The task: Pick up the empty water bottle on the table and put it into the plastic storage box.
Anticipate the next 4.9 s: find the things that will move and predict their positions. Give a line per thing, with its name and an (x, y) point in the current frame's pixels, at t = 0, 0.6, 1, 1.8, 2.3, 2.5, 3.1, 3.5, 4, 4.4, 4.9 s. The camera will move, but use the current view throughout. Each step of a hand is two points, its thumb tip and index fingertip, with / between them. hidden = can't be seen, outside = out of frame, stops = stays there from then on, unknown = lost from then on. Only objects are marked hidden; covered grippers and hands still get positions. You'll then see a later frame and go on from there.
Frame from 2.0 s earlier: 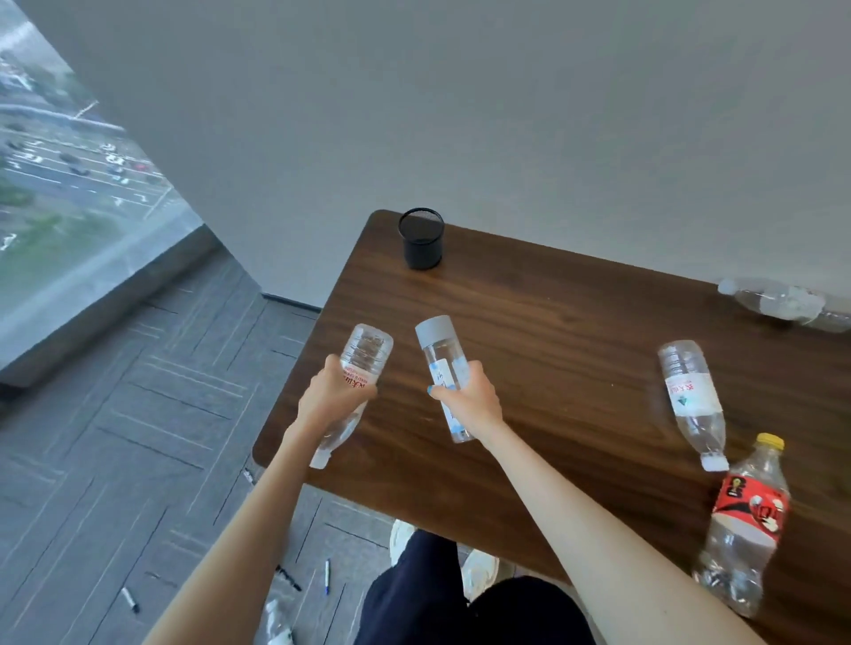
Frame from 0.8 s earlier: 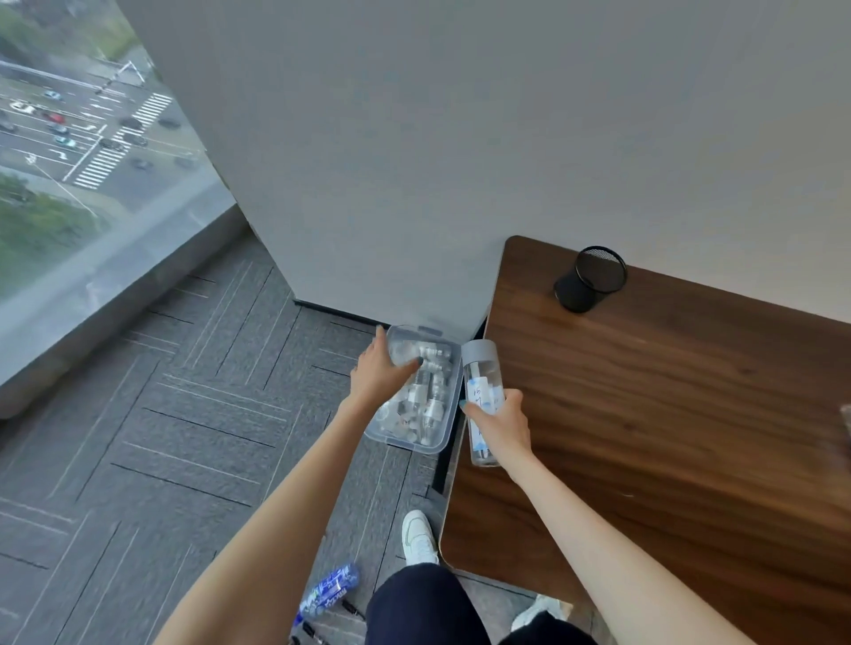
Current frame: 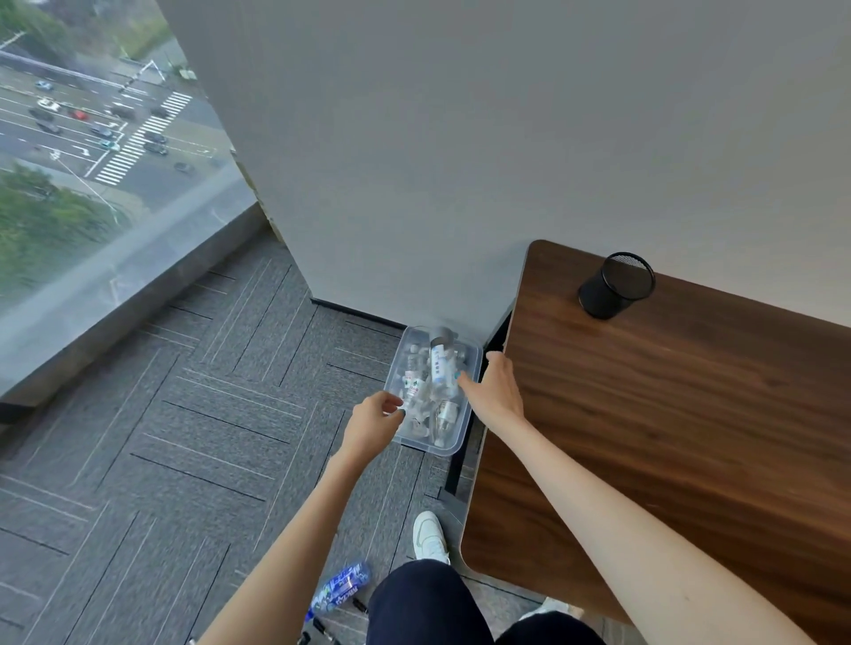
clear water bottle with white label and green logo: outside outside outside outside outside outside outside outside outside outside (758, 567)
left hand: (400, 411)/(399, 405) (475, 407)/(484, 403) (594, 429)/(605, 424) outside outside outside outside outside outside outside outside
right hand: (462, 373)/(485, 356) (542, 417)/(531, 410) (653, 435)/(648, 429) outside outside outside outside outside outside outside outside

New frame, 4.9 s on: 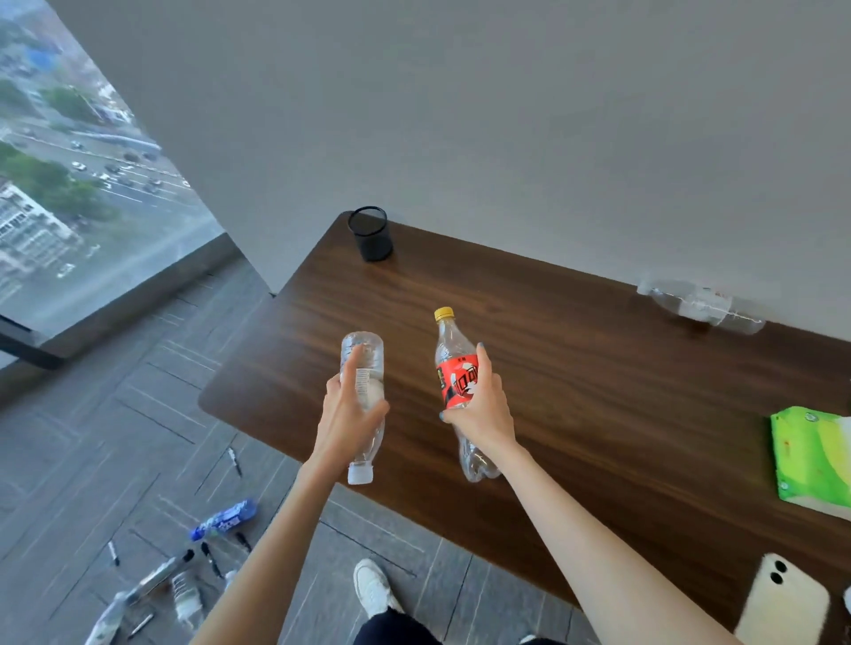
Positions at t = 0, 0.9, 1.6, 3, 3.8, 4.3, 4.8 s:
cola bottle with red label and yellow cap: (464, 394) (315, 319) (330, 328) (311, 335) stops
clear water bottle with white label and green logo: (362, 403) (205, 319) (227, 281) hidden hidden hidden hidden
left hand: (383, 397)/(360, 344) (200, 300)/(165, 270) (214, 269)/(197, 250) (212, 280)/(221, 279) (384, 296)/(395, 297) (492, 318)/(503, 319) (568, 320)/(579, 320)
right hand: (436, 409)/(479, 345) (236, 309)/(267, 266) (230, 292)/(274, 265) (260, 288)/(261, 285) (438, 309)/(434, 304) (566, 342)/(560, 336) (663, 334)/(683, 313)

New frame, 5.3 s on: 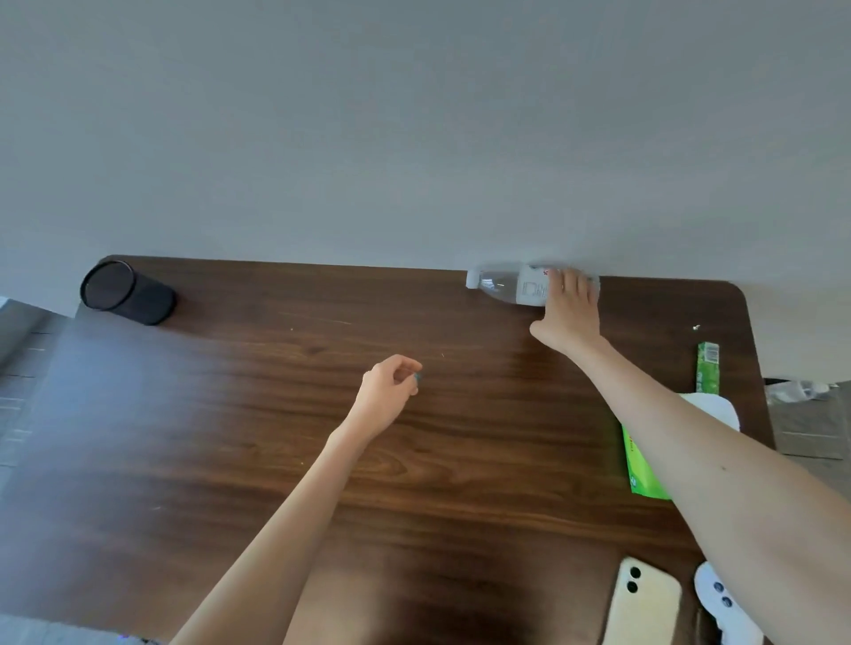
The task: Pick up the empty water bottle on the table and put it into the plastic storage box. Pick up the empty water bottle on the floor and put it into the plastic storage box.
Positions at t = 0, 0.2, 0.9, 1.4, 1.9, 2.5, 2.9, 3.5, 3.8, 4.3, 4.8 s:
clear water bottle with white label and white cap: (535, 285) (509, 318) (271, 448) outside outside outside outside hidden hidden hidden hidden
left hand: (412, 378)/(421, 371) (414, 381)/(423, 374) (235, 493)/(198, 422) outside outside outside outside outside outside outside outside
right hand: (543, 326)/(555, 273) (516, 347)/(535, 306) (285, 477)/(281, 427) outside outside outside outside outside outside outside outside

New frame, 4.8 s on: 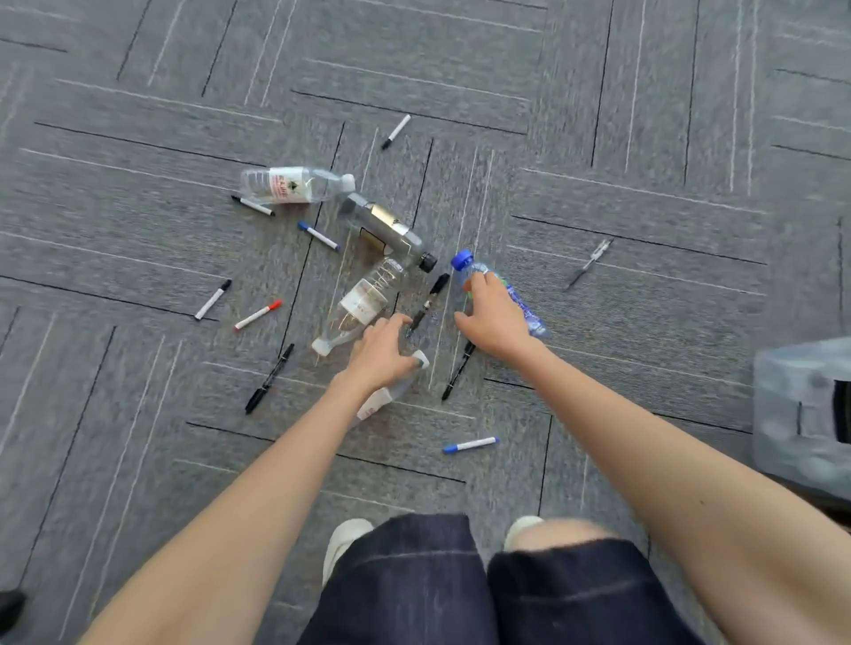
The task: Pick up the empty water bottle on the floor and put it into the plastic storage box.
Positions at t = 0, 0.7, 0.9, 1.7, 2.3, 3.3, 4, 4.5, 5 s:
blue drink bottle with blue cap: (501, 295) (476, 304) (460, 299) (459, 312) (674, 260) outside stops
clear water bottle with red lettering and green logo: (388, 388) (388, 388) (388, 388) (366, 343) (542, 215) (793, 233) outside stops
left hand: (423, 361)/(408, 319) (427, 384)/(407, 322) (414, 396)/(391, 330) (382, 377)/(355, 344) (561, 265)/(542, 219) outside outside outside (557, 235)/(566, 240)
right hand: (460, 313)/(468, 292) (465, 322)/(482, 273) (453, 316)/(464, 268) (452, 335)/(460, 276) (641, 272)/(710, 220) outside (815, 348)/(811, 337) (761, 305)/(749, 298) (588, 265)/(581, 257)

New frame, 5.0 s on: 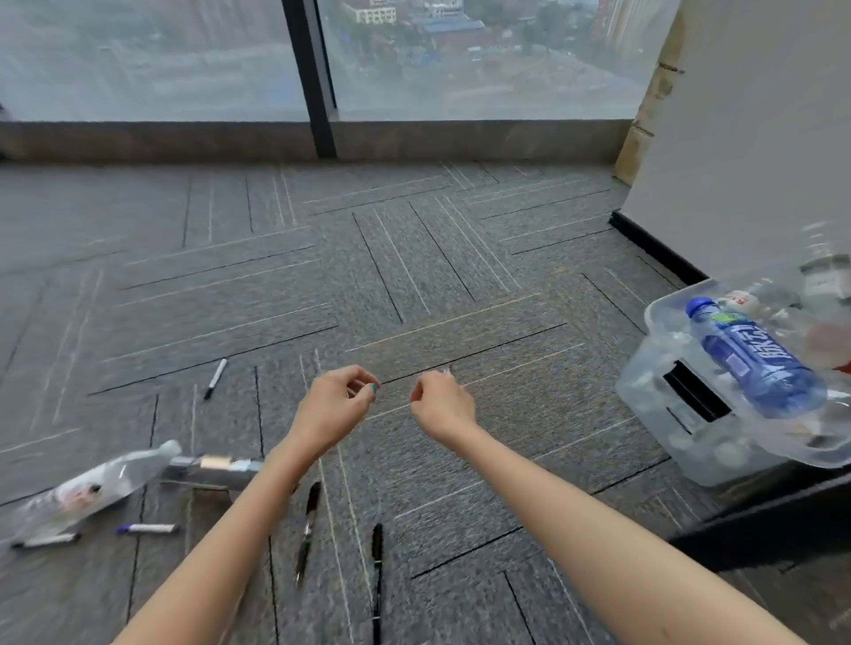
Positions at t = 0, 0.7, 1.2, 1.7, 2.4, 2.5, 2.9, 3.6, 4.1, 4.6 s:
grey bottle with gold label and black cap: (219, 472) (219, 472) (219, 472) (292, 445) (412, 414) (433, 396) (523, 312) outside outside outside
clear ribbed bottle with white label: (204, 594) (204, 594) (204, 594) (208, 595) (325, 455) (347, 417) (422, 284) outside outside (829, 121)
left hand: (372, 390)/(382, 391) (190, 546)/(189, 526) (191, 601)/(153, 568) (247, 575)/(178, 537) (342, 466)/(316, 407) (362, 432)/(339, 373) (444, 309)/(423, 234) outside outside outside
right hand: (421, 399)/(414, 396) (230, 496)/(243, 452) (216, 502)/(233, 448) (266, 473)/(298, 424) (386, 428)/(423, 397) (407, 404)/(446, 377) (491, 296)/(545, 289) outside outside outside

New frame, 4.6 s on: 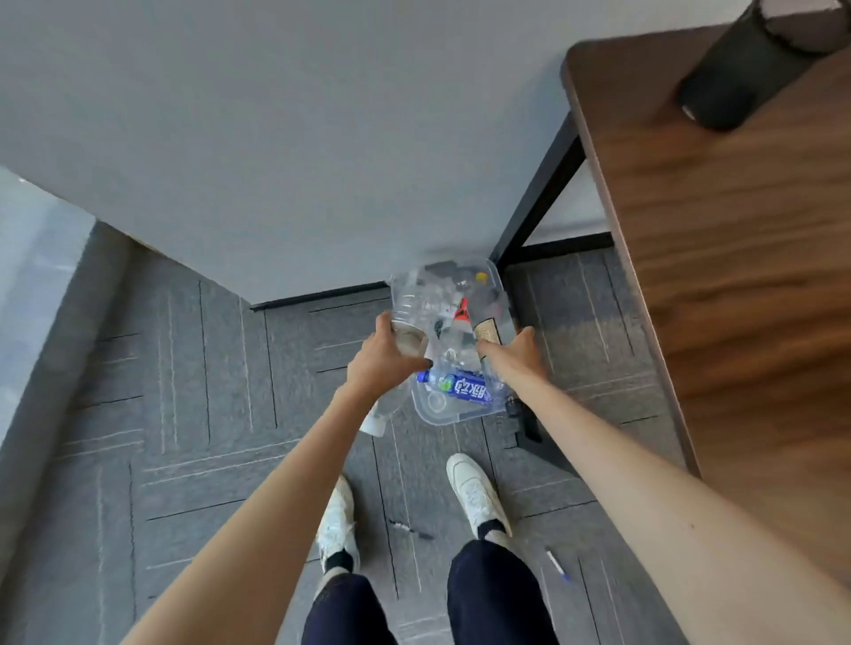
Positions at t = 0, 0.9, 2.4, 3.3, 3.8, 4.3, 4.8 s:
grey bottle with gold label and black cap: (493, 338) hidden (432, 347) stops
clear ribbed bottle with white label: (400, 359) (428, 340) (487, 284) stops
left hand: (432, 362)/(393, 317) (460, 337)/(422, 313) (370, 489)/(391, 497) outside outside outside outside
right hand: (476, 342)/(516, 336) (511, 364)/(514, 364) (439, 532)/(434, 524) outside outside outside outside

